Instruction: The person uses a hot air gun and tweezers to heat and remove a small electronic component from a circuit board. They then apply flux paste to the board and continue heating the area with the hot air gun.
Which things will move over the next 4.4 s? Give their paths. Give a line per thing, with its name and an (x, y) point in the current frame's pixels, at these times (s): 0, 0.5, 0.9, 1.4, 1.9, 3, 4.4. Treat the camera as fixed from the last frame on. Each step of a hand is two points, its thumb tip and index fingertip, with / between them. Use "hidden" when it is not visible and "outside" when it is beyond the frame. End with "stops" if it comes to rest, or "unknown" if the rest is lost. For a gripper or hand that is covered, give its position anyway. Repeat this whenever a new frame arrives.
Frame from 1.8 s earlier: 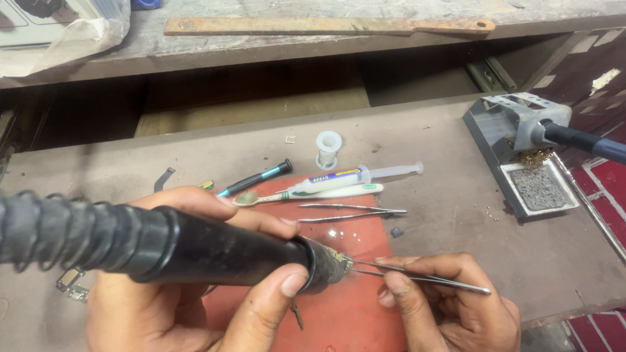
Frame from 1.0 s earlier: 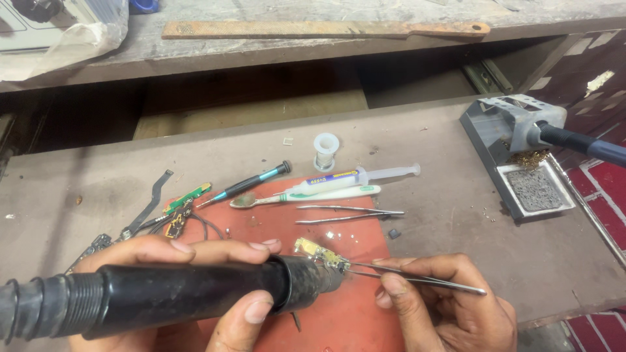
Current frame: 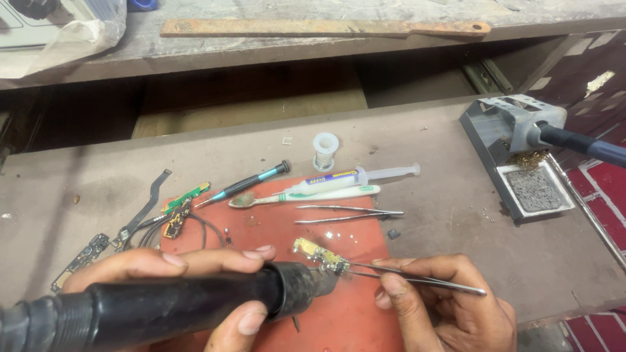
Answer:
black hot air gun: (186, 306) (182, 307) (185, 307) (178, 297) (196, 282) (194, 281) (187, 270)
long metal tweezers: (418, 279) (418, 279) (417, 279) (417, 281) (421, 278) (441, 268) (426, 294)
small dark electronic component: (344, 266) (344, 266) (344, 266) (344, 266) (344, 263) (361, 251) (361, 251)
left hand: (250, 287)/(165, 253) (248, 289)/(161, 253) (251, 288)/(163, 254) (244, 279)/(158, 243) (253, 273)/(166, 235) (253, 271)/(165, 230) (248, 263)/(161, 225)
right hand: (394, 273)/(403, 273) (395, 271)/(403, 271) (395, 273)/(404, 274) (394, 274)/(402, 275) (400, 271)/(413, 273) (419, 258)/(433, 258) (406, 285)/(421, 291)

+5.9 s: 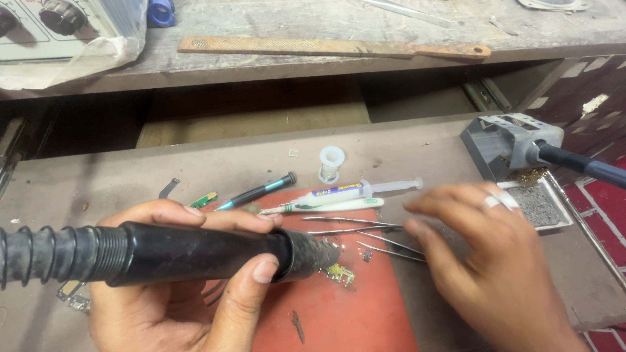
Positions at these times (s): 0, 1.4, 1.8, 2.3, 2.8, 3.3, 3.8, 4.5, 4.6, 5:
long metal tweezers: (403, 250) (412, 263) stops
flux paste syringe: (357, 191) (442, 192) (457, 251) (488, 215) (511, 221) (480, 211) (458, 218) (462, 230) (456, 233) (447, 242)
right hand: (412, 231)/(413, 211) (459, 215)/(446, 183) (467, 272)/(459, 240) (508, 242)/(508, 215) (552, 230)/(518, 212) (498, 224)/(466, 202) (469, 230)/(512, 164) (458, 247)/(558, 177) (455, 248)/(555, 181) (443, 257)/(546, 198)

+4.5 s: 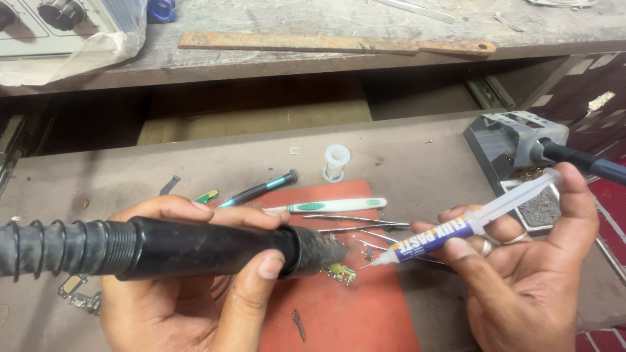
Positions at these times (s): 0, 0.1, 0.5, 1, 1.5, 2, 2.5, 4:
flux paste syringe: (466, 225) (460, 228) (451, 238) (448, 240) (447, 242) (447, 244) (446, 245) (452, 247)
right hand: (462, 242)/(564, 172) (458, 243)/(560, 177) (447, 252)/(551, 193) (445, 258)/(541, 201) (447, 257)/(539, 203) (447, 260)/(542, 203) (448, 259)/(545, 205) (450, 259)/(557, 204)

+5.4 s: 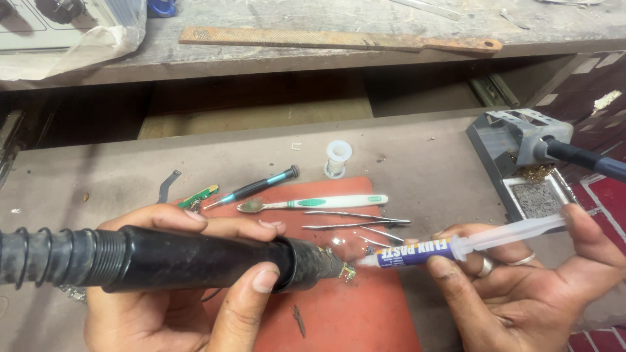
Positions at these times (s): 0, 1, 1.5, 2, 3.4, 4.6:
long metal tweezers: (382, 239) (382, 239) (382, 239) (382, 239) (382, 239) (519, 266)
flux paste syringe: (450, 248) (447, 249) (447, 252) (442, 251) (406, 170) (409, 171)
right hand: (448, 262)/(559, 209) (446, 263)/(555, 212) (447, 265)/(555, 216) (443, 263)/(550, 213) (428, 179)/(406, 157) (506, 268)/(521, 254)

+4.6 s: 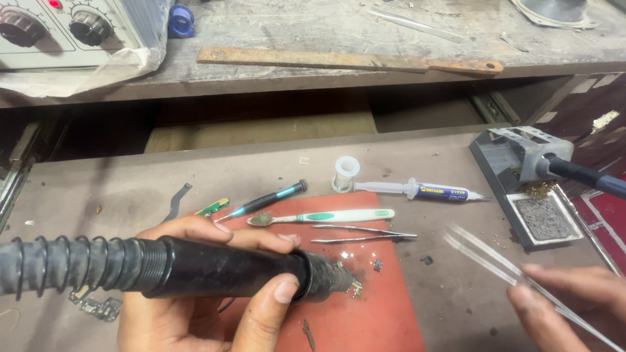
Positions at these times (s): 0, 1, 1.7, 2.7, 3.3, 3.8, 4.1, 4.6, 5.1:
long metal tweezers: (523, 285) (422, 321) (421, 323) (419, 321) stops
right hand: (510, 286)/(525, 273) (416, 317)/(436, 315) (413, 319)/(430, 319) stops

